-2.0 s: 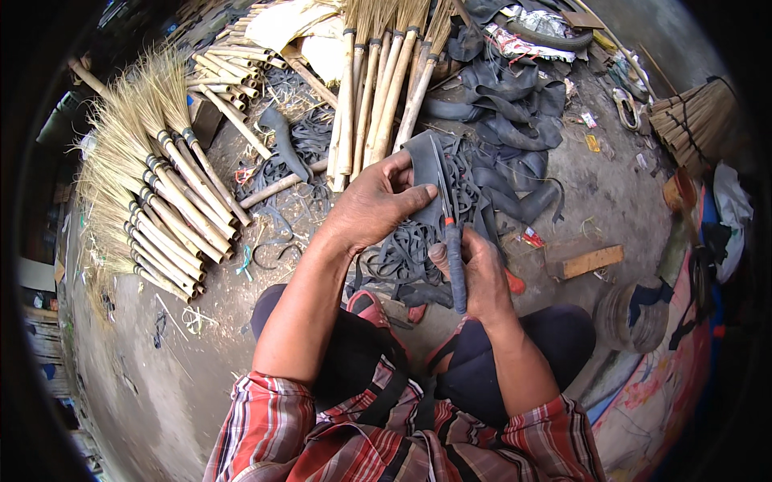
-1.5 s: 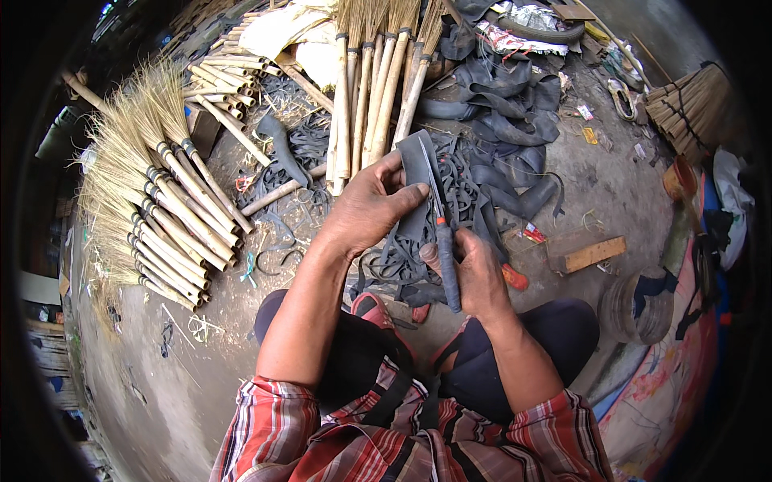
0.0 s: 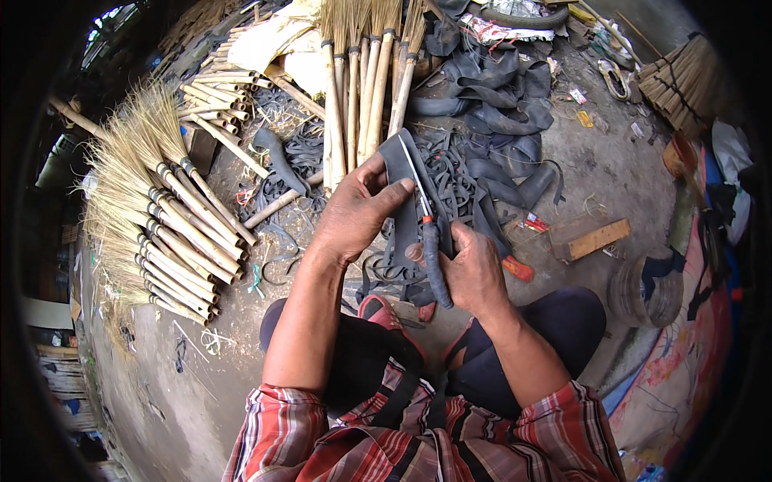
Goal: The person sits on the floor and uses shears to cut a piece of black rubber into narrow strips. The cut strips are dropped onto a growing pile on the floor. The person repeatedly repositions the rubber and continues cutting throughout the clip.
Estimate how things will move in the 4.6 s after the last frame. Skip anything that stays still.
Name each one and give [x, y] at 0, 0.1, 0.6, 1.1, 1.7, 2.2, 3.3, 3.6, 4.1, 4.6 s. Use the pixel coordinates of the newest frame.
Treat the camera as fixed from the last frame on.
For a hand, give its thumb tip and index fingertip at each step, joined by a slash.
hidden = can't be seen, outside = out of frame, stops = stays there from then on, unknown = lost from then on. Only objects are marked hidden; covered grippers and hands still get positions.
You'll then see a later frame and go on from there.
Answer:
shears with wrapped handles: [428, 222] [424, 225] [423, 248] [436, 234] [445, 224] [437, 223] [434, 223] stops
black rubber piece: [402, 172] [396, 166] [364, 157] [397, 165] [417, 174] [410, 173] [392, 149] [396, 174] [391, 160] [398, 167]
left hand: [413, 182]/[415, 159] [404, 170]/[408, 152] [365, 145]/[361, 126] [403, 167]/[399, 141] [425, 184]/[423, 155] [420, 187]/[417, 152] [413, 187]/[410, 156] [402, 177]/[396, 145] [404, 179]/[388, 140] [406, 173]/[393, 141]
right hand: [408, 253]/[439, 247] [406, 256]/[436, 250] [408, 276]/[418, 279] [423, 261]/[431, 269] [423, 255]/[442, 252] [413, 254]/[455, 244] [408, 257]/[457, 242] [412, 262]/[456, 255] [417, 257]/[455, 255] [408, 258]/[452, 254]

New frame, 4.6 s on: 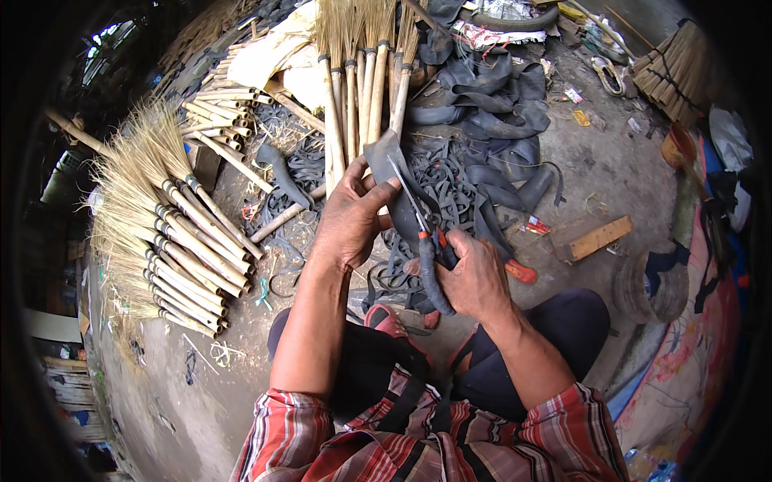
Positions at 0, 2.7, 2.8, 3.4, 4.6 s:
shears with wrapped handles: [427, 234] [281, 263] [285, 263] [310, 261] [350, 233]
black rubber piece: [393, 178] [216, 246] [221, 246] [254, 234] [316, 209]
left hand: [400, 183]/[387, 153] [222, 253]/[216, 240] [228, 252]/[223, 239] [261, 234]/[261, 217] [323, 214]/[327, 198]
right hand: [406, 265]/[450, 260] [282, 293]/[295, 277] [283, 294]/[301, 272] [304, 299]/[342, 277] [341, 257]/[368, 249]

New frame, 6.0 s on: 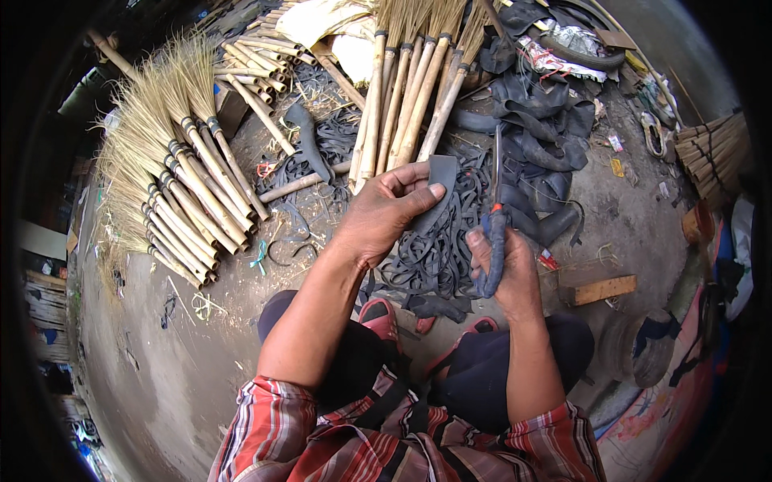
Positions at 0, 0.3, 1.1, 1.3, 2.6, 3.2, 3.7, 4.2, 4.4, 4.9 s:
shears with wrapped handles: [497, 211] [438, 240] [429, 237] [430, 235] [427, 233] [423, 233] [421, 234] [424, 232] [421, 231] [415, 232]
black rubber piece: [439, 183] [389, 158] [398, 162] [402, 166] [402, 170] [401, 169] [401, 167] [406, 171] [401, 170] [392, 168]
left hand: [441, 183]/[446, 172] [388, 159]/[379, 140] [400, 181]/[387, 147] [407, 189]/[399, 155] [407, 179]/[411, 153] [408, 180]/[411, 155] [404, 174]/[406, 147] [405, 178]/[408, 152] [404, 179]/[410, 158] [396, 177]/[402, 157]
right hand: [469, 233]/[472, 242] [422, 270]/[423, 260] [418, 267]/[419, 266] [415, 270]/[422, 262] [409, 266]/[423, 262] [406, 264]/[428, 261] [397, 263]/[432, 259] [400, 261]/[435, 261] [401, 258]/[436, 248] [391, 264]/[434, 255]

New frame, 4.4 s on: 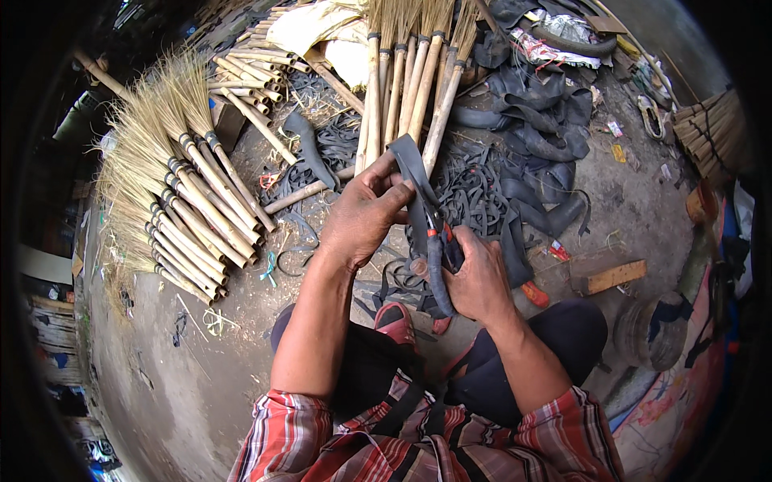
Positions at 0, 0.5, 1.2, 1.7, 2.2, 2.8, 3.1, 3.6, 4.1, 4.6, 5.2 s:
black rubber piece: [411, 172] [401, 171] [407, 171] [401, 169] [393, 163] [394, 157] [400, 175] [392, 165] [396, 165] [407, 170] [409, 175]
left hand: [415, 182]/[418, 159] [406, 180]/[411, 159] [411, 191]/[411, 163] [408, 191]/[409, 166] [405, 190]/[404, 160] [409, 192]/[402, 159] [402, 183]/[395, 155] [404, 188]/[401, 167] [407, 192]/[407, 166] [411, 190]/[408, 160] [407, 184]/[408, 159]

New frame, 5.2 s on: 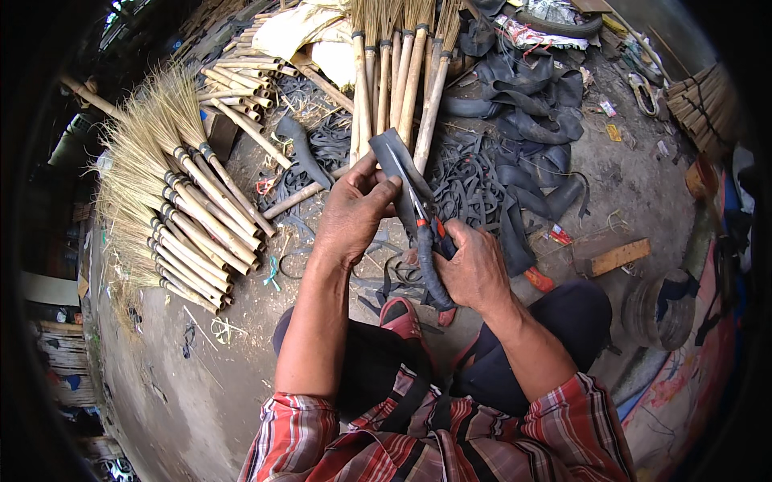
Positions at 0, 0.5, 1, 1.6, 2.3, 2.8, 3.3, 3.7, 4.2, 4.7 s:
shears with wrapped handles: [427, 222] [427, 219] [427, 219] [474, 199] [623, 174] [521, 169] [426, 226] [439, 232] [440, 226] [445, 221]
black rubber piece: [398, 169] [404, 176] [407, 185] [415, 192] [496, 230] [420, 188] [360, 148] [391, 154] [399, 161] [416, 165]
left hand: [397, 178]/[396, 153] [403, 176]/[411, 158] [405, 179]/[416, 167] [415, 175]/[415, 153] [446, 257]/[452, 250] [418, 191]/[420, 173] [372, 162]/[351, 143] [399, 173]/[384, 146] [407, 184]/[399, 151] [408, 182]/[408, 153]
right hand: [411, 254]/[449, 249] [407, 251]/[445, 244] [415, 251]/[446, 243] [430, 229]/[447, 216] [581, 167]/[587, 165] [484, 192]/[487, 203] [418, 269]/[427, 256] [428, 275]/[434, 261] [431, 262]/[438, 258] [444, 240]/[443, 244]

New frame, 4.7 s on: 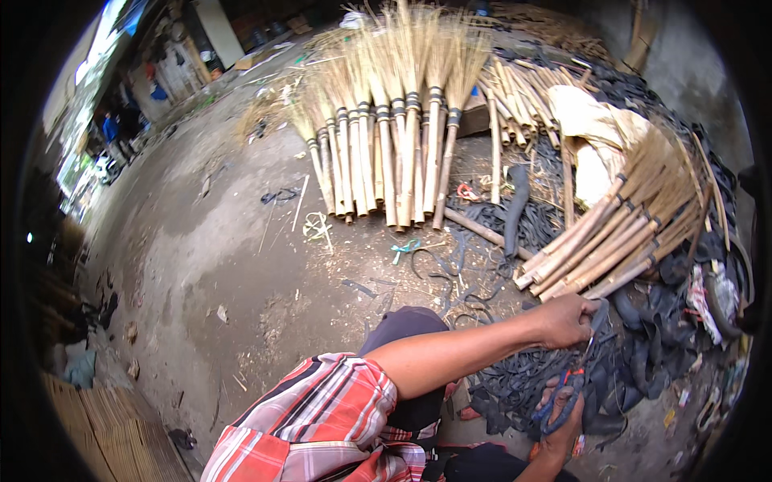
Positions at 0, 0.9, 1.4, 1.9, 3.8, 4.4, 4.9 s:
shears with wrapped handles: [574, 375] [556, 350] [553, 356] [555, 370] [551, 362] stops
black rubber piece: [598, 328] [571, 301] [567, 300] [582, 318] [572, 317] [573, 316] [571, 306]
right hand: [566, 386]/[553, 383] [547, 370]/[536, 360] [531, 375]/[528, 367] [529, 386]/[550, 391] [526, 372]/[541, 389] stops

